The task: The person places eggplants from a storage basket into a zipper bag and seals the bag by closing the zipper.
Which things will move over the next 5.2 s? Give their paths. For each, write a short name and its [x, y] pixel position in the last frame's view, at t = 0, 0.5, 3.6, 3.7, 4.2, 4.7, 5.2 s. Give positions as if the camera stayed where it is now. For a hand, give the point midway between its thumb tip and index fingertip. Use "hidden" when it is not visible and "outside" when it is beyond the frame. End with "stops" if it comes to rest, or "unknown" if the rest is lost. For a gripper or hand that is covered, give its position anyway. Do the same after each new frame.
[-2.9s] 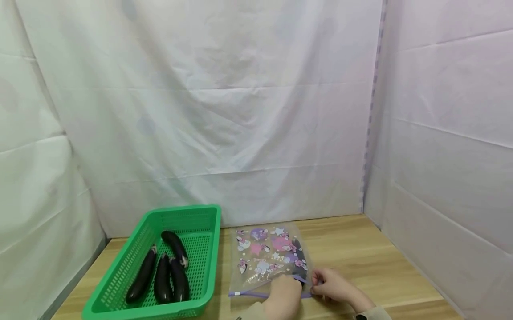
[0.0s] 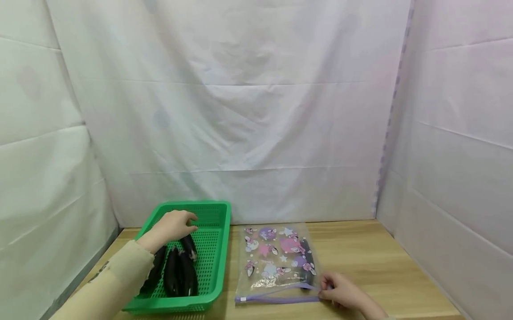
curved dark purple eggplant: [188, 244] [186, 243] [189, 241] [190, 240] [192, 239] [193, 236] [189, 231]
left hand: [196, 228] [188, 227] [183, 241] [183, 241] [184, 241] [185, 236] [179, 233]

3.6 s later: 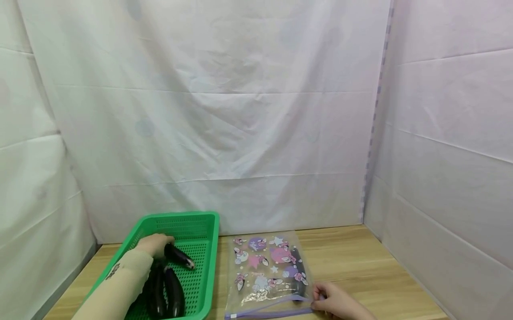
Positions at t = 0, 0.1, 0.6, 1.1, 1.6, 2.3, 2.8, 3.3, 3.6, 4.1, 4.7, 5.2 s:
curved dark purple eggplant: [175, 254] [176, 253] [178, 252] [179, 248] [175, 243] [168, 236] [168, 236] [172, 236] [178, 237] [188, 238] [200, 243] [211, 248]
left hand: [168, 255] [168, 255] [170, 254] [171, 250] [165, 246] [157, 242] [156, 243] [159, 245] [165, 246] [176, 248] [190, 252] [200, 257]

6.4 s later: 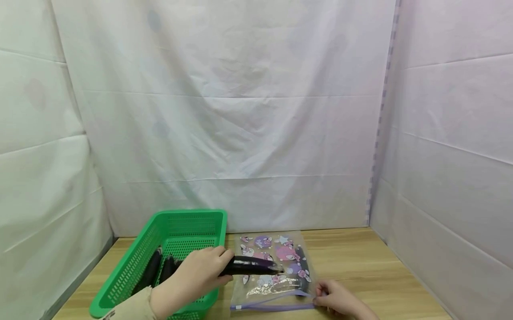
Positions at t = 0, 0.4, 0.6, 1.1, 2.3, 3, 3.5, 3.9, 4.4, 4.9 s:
curved dark purple eggplant: [243, 265] [252, 272] [256, 274] [264, 283] [271, 313] [267, 309] [266, 308] [270, 306] [274, 303] [279, 302]
left hand: [231, 274] [239, 281] [243, 284] [252, 291] outside outside outside outside outside [273, 313]

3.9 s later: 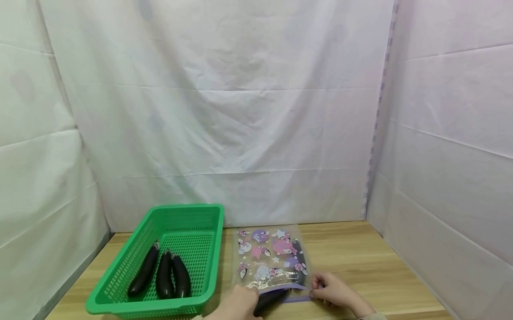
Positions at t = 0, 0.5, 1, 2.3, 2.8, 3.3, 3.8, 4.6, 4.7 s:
curved dark purple eggplant: [267, 300] [271, 297] [277, 296] [281, 292] [281, 292] [285, 288] [289, 277] [290, 273] [290, 273]
left hand: [256, 315] [262, 314] [270, 307] [280, 313] [280, 304] [287, 310] [286, 299] [289, 308] [289, 309]

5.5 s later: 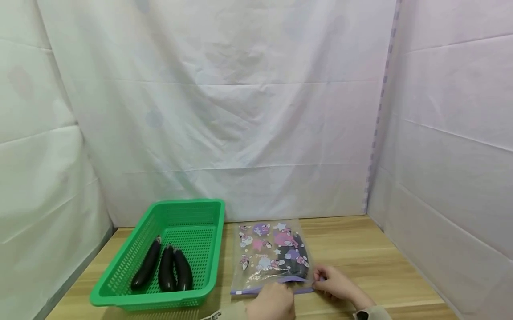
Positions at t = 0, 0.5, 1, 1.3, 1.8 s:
left hand: [287, 314] [288, 319] [273, 300] [249, 285] [216, 264]

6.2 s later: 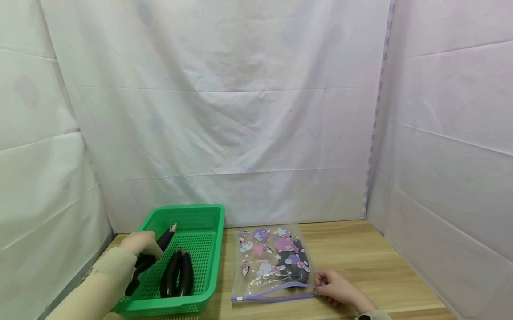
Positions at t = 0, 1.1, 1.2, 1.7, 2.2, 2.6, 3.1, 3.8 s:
long dark purple eggplant: [157, 250] [168, 243] [171, 243] [178, 242] [191, 242] [198, 243] [207, 248] [219, 254]
left hand: [152, 253] [166, 249] [169, 249] [178, 249] [190, 250] [196, 251] [204, 256] [216, 263]

